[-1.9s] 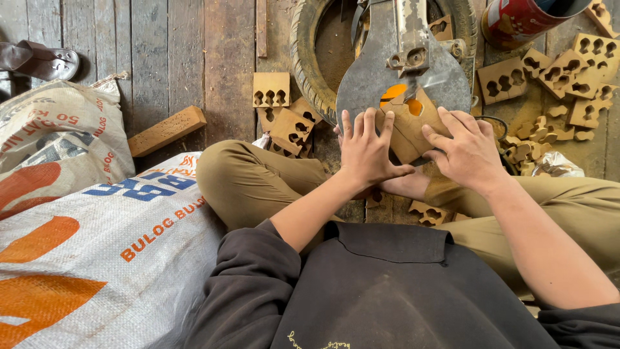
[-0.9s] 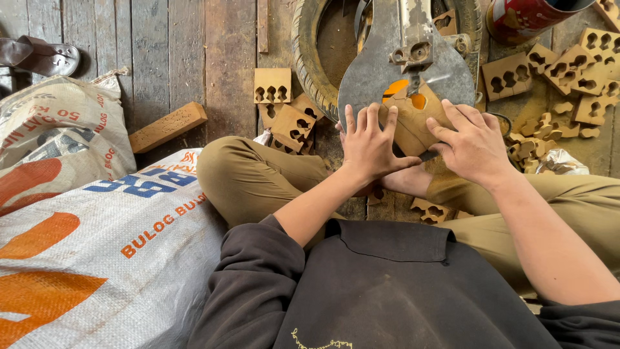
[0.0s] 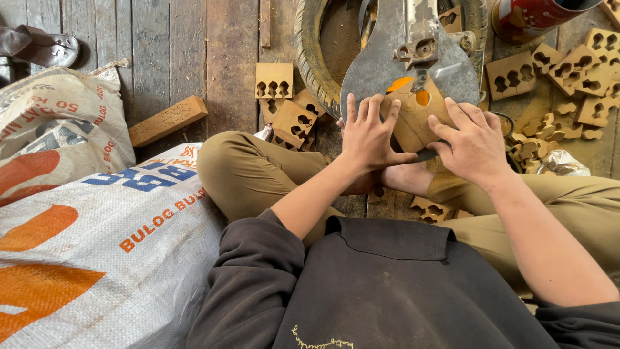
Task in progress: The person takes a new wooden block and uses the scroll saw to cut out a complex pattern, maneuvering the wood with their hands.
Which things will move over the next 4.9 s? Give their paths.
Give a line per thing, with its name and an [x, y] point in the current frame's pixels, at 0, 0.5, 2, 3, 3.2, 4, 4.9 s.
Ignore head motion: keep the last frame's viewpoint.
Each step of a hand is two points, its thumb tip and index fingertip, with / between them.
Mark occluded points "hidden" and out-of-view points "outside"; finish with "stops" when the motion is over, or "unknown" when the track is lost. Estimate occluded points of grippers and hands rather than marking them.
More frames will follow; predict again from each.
wooden block with traced pattern and cutouts: [415, 115] [412, 115] [400, 107] [403, 108] [404, 109] [409, 108] [413, 105]
left hand: [414, 159]/[396, 103] [399, 157]/[395, 101] [361, 140]/[401, 85] [380, 127]/[391, 86] [381, 127]/[391, 87] [390, 131]/[387, 92] [395, 129]/[386, 100]
right hand: [433, 145]/[433, 121] [422, 146]/[426, 122] [396, 144]/[399, 131] [429, 132]/[415, 125] [432, 131]/[416, 124] [441, 123]/[432, 125] [410, 142]/[437, 107]

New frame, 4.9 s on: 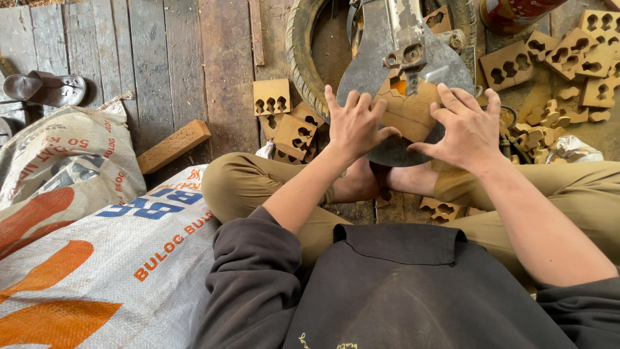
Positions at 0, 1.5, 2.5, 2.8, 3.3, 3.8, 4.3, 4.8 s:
left hand: [393, 134]/[380, 106] [394, 130]/[380, 105] [381, 128]/[393, 91] [376, 124]/[389, 98] [380, 129]/[386, 105] stops
right hand: [409, 145]/[433, 108] [408, 140]/[433, 104] [424, 135]/[429, 105] [430, 123]/[429, 113] [400, 140]/[424, 110] [383, 137]/[423, 104] [386, 139]/[423, 98] [389, 139]/[422, 96]

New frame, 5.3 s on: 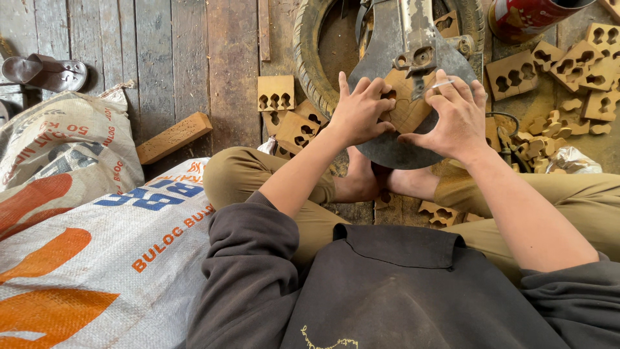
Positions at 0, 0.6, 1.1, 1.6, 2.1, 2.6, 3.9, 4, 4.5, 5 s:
wooden block with traced pattern and cutouts: [409, 101] [408, 100] [407, 98] [405, 96] [402, 94] [399, 94] [394, 98] stops
left hand: [392, 131]/[391, 106] [393, 130]/[390, 108] [394, 130]/[389, 109] [394, 129]/[388, 112] [403, 130]/[387, 113] [392, 111]/[391, 113] [396, 120]/[386, 79] [394, 120]/[383, 82] [395, 121]/[382, 87] [397, 120]/[379, 90]
right hand: [399, 140]/[428, 96] [405, 140]/[428, 99] [407, 137]/[426, 94] [410, 134]/[427, 98] [413, 133]/[430, 99] [415, 133]/[429, 101] [424, 119]/[420, 113] [425, 117]/[424, 111] [428, 112]/[426, 110] [427, 110]/[426, 109]

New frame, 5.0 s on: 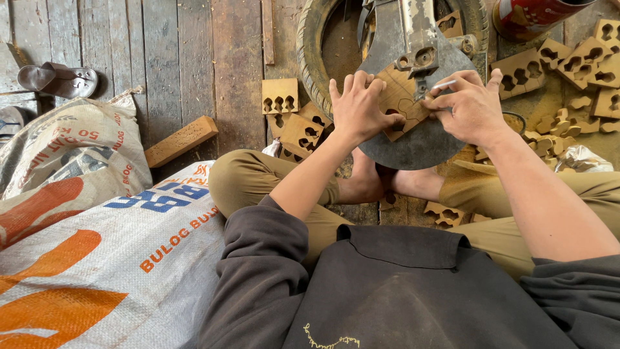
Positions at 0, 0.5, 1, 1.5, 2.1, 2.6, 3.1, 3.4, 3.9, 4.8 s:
wooden block with traced pattern and cutouts: [397, 102] [397, 101] [399, 100] [401, 98] [408, 96] [415, 94] [421, 91] [423, 90] stops
left hand: [400, 121]/[382, 91] [404, 121]/[380, 92] [403, 120]/[384, 87] [409, 130]/[392, 76] [400, 126]/[405, 75] [397, 124]/[410, 78] [395, 119]/[411, 76] [394, 119]/[408, 81] [396, 118]/[395, 80] [396, 118]/[422, 62]
right hand: [430, 111]/[429, 110] [430, 110]/[430, 108] [430, 110]/[431, 107] [427, 118]/[425, 109] [423, 120]/[425, 115] [420, 124]/[426, 115] [416, 126]/[428, 120] [415, 125]/[424, 120] [414, 123]/[425, 119] [417, 120]/[425, 118]

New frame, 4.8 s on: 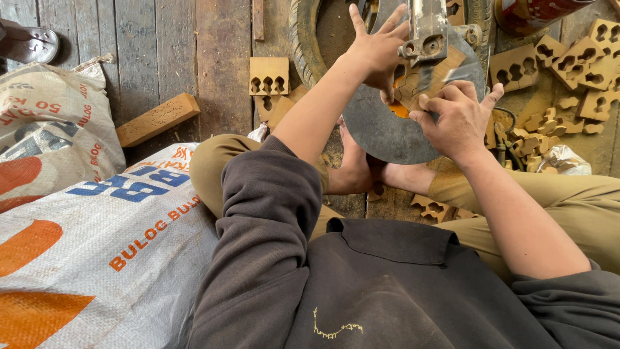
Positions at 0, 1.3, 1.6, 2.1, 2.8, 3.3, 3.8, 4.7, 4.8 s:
wooden block with traced pattern and cutouts: [425, 78] [391, 87] [390, 91] [392, 95] [391, 93] [392, 92] [392, 90] [391, 87] [392, 84]
left hand: [393, 109]/[424, 50] [397, 102]/[390, 56] [397, 106]/[379, 69] [399, 95]/[374, 69] [398, 91]/[383, 53] [398, 88]/[382, 52] [397, 86]/[383, 48] stops
right hand: [413, 112]/[422, 110] [420, 102]/[422, 105] [420, 99]/[425, 102] [420, 99]/[424, 97] [417, 96]/[426, 95] [422, 93]/[428, 95] [428, 91]/[429, 93] [429, 88]/[429, 89] [429, 87]/[428, 88]

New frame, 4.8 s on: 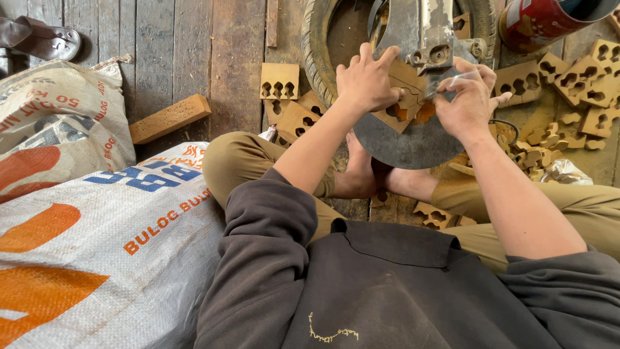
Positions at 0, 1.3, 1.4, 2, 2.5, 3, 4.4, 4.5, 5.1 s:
wooden block with traced pattern and cutouts: [400, 93] [390, 70] [384, 70] [338, 92] [237, 135] [193, 202] [379, 189] [387, 185] [394, 149]
small cut-out wooden shape: hidden hidden hidden [331, 112] [319, 113] hidden hidden hidden hidden
left hand: [406, 91]/[395, 56] [374, 55]/[365, 45] [362, 57]/[358, 52] [310, 84]/[308, 81] [210, 133]/[211, 120] [170, 211]/[163, 218] [352, 199]/[364, 174] [363, 187]/[371, 161] [398, 181]/[355, 142]
right hand: [436, 97]/[435, 97] [457, 113]/[461, 109] [435, 134]/[437, 132] [388, 152]/[392, 141] [325, 130]/[325, 128] outside [492, 191]/[517, 161] [433, 204]/[452, 159] [411, 179]/[439, 140]

